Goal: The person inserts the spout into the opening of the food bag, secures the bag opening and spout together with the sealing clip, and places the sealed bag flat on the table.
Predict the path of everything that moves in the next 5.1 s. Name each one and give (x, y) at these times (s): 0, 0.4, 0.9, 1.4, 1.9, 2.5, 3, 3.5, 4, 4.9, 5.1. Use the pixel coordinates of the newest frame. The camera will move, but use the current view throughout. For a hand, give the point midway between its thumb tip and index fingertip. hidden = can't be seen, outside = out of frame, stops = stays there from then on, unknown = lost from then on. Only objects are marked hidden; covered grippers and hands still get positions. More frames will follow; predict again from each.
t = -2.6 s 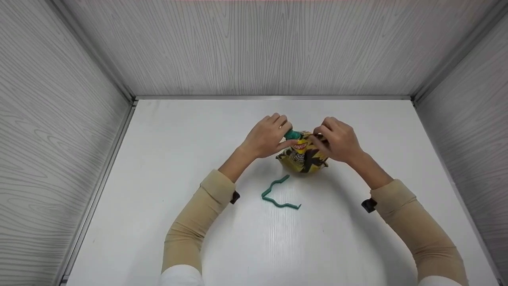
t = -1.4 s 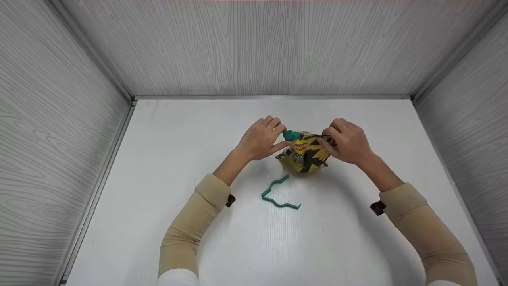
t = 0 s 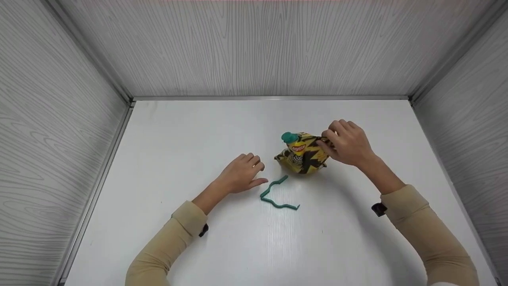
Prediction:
green hinged sealing clip: (271, 197) (271, 197) (272, 196) (273, 196) (273, 196) (273, 197) (274, 197) (273, 195) (274, 189) (273, 174) (272, 170)
left hand: (261, 170) (263, 182) (264, 193) (266, 198) (265, 198) (265, 197) (264, 197) (265, 194) (263, 189) (261, 177) (260, 173)

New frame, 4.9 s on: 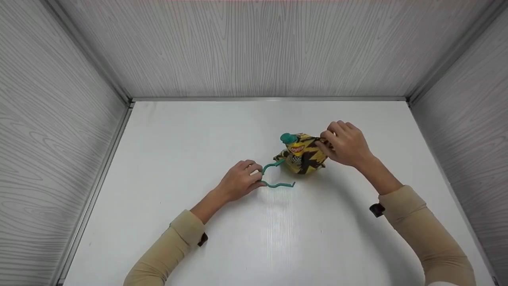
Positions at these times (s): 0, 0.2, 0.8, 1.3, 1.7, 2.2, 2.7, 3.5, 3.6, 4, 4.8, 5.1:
green hinged sealing clip: (272, 175) (272, 171) (271, 161) (273, 155) (276, 152) (278, 148) (283, 146) (288, 144) (289, 145) (290, 144) stops
left hand: (261, 177) (259, 174) (258, 166) (259, 160) (261, 156) (264, 151) (268, 150) (273, 147) (273, 147) (275, 147) stops

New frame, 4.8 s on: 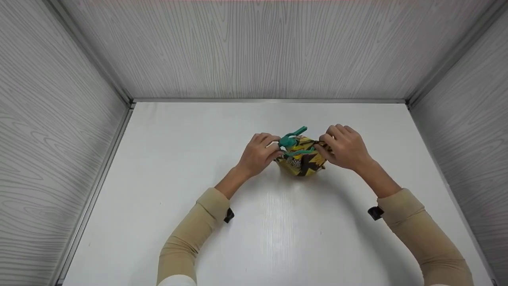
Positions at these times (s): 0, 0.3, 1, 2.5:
right hand: (316, 138) (316, 138) (312, 141) (300, 135)

